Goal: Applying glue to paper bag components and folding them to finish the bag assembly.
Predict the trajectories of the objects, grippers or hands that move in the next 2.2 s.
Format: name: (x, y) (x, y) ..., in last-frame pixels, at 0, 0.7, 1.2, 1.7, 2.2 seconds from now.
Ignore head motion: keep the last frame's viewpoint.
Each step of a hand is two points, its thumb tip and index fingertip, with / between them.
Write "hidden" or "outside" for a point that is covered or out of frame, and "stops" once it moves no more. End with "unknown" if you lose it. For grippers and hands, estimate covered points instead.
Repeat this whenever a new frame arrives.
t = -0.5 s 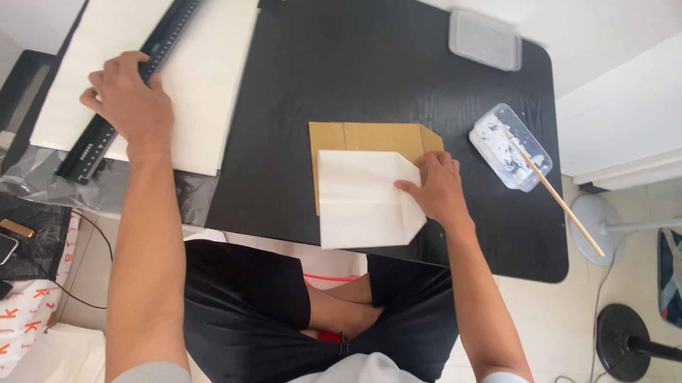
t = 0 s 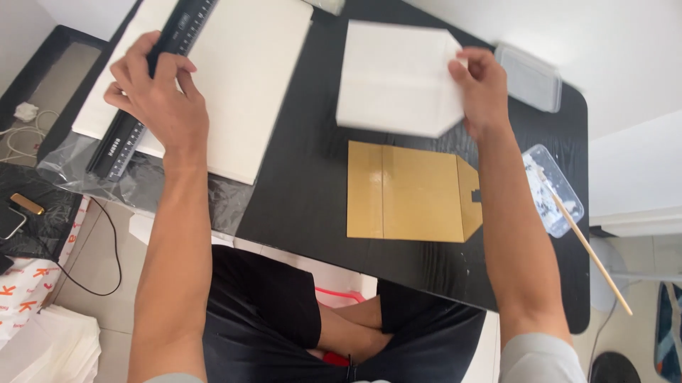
white folded paper bag: (401, 79) (305, 3) outside outside outside
left hand: (179, 63)/(192, 66) (181, 68)/(191, 80) (181, 70)/(191, 80) (185, 75)/(194, 84) (186, 80)/(196, 86)
right hand: (454, 68)/(459, 56) (316, 15)/outside unknown

